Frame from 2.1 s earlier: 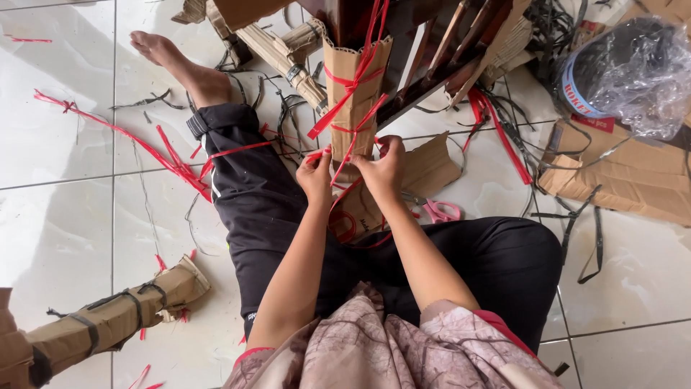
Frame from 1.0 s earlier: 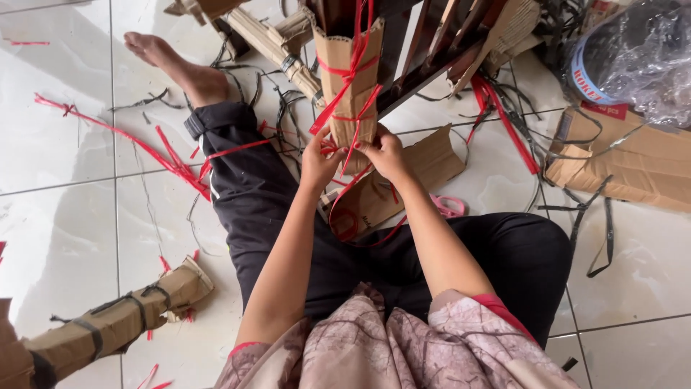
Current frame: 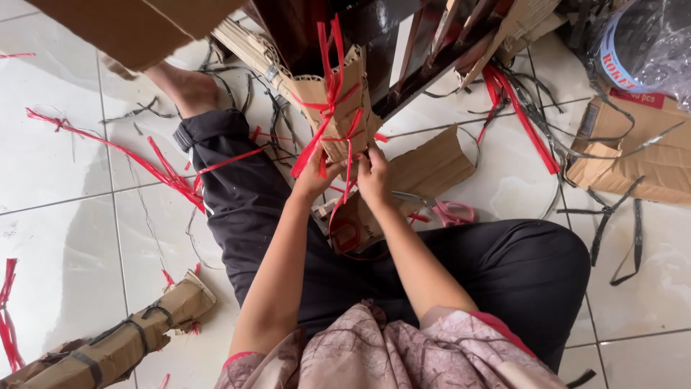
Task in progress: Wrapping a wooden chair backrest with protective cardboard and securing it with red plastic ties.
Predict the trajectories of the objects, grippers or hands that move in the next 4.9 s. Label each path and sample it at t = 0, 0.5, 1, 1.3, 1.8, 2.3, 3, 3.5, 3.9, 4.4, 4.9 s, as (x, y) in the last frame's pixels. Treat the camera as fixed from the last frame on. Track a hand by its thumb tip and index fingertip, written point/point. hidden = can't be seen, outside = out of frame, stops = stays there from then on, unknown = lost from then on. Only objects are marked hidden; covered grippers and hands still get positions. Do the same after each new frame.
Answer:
red plastic tie: (345, 164) (353, 171) (343, 165) (338, 175) (332, 168) (336, 175) (353, 181) (353, 170) (351, 179) (404, 152) (379, 169)
left hand: (351, 167)/(339, 146) (348, 175)/(347, 147) (348, 171)/(349, 148) (350, 166)/(339, 151) (337, 151)/(340, 144) (352, 164)/(335, 141) (356, 165)/(328, 151) (361, 167)/(324, 153) (364, 154)/(331, 149) (348, 171)/(332, 151) (334, 189)/(343, 193)
right hand: (359, 156)/(362, 145) (360, 158)/(381, 161) (354, 163)/(355, 166) (348, 177)/(344, 176) (315, 175)/(334, 172) (336, 179)/(333, 187) (368, 189)/(366, 202) (378, 179)/(380, 189) (373, 187)/(361, 197) (474, 158)/(471, 173) (394, 184)/(396, 194)

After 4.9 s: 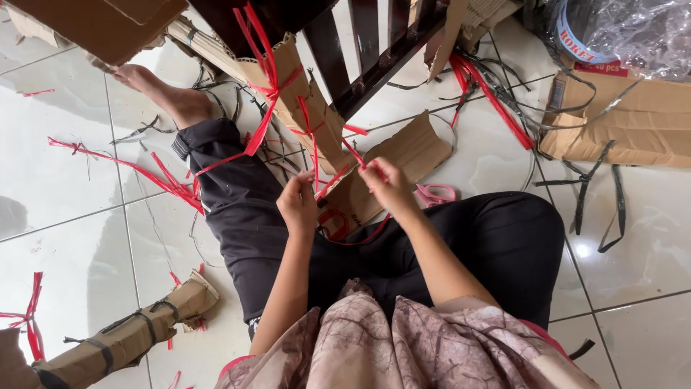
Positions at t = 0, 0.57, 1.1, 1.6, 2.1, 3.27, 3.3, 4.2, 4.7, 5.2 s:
red plastic tie: (345, 151) (331, 172) (334, 153) (323, 150) (328, 156) (326, 165) (326, 166) (326, 157) (327, 157) (331, 163)
left hand: (305, 175)/(313, 177) (337, 191)/(340, 193) (330, 157)/(330, 158) (335, 162)/(333, 166) (325, 160)/(321, 168) (317, 173)/(314, 164) (315, 173)/(313, 163) (284, 163)/(281, 163) (302, 166)/(306, 167) (326, 174)/(329, 178)
right hand: (361, 165)/(365, 175) (336, 179)/(325, 169) (352, 172)/(341, 163) (326, 157)/(320, 132) (338, 159)/(332, 165) (339, 167)/(339, 165) (340, 167)/(341, 165) (358, 122)/(361, 132) (347, 133)/(349, 139) (338, 161)/(340, 164)

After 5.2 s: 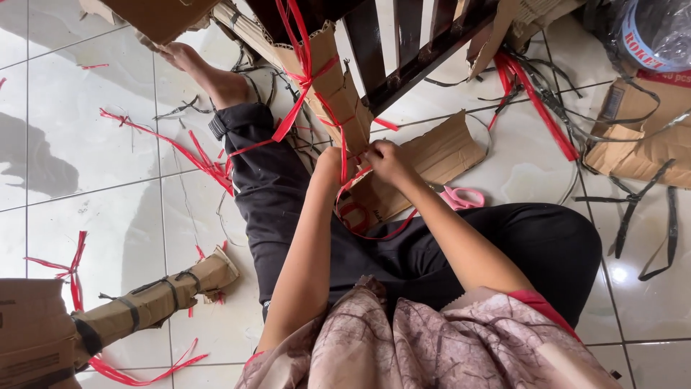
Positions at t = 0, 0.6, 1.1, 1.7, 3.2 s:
left hand: (352, 165)/(354, 170) (344, 143)/(343, 162) (359, 153)/(358, 160) (365, 153)/(358, 152) (361, 167)/(361, 163)
right hand: (365, 153)/(367, 156) (375, 140)/(386, 144) (382, 148)/(383, 158) (370, 165)/(371, 163) (369, 153)/(373, 156)

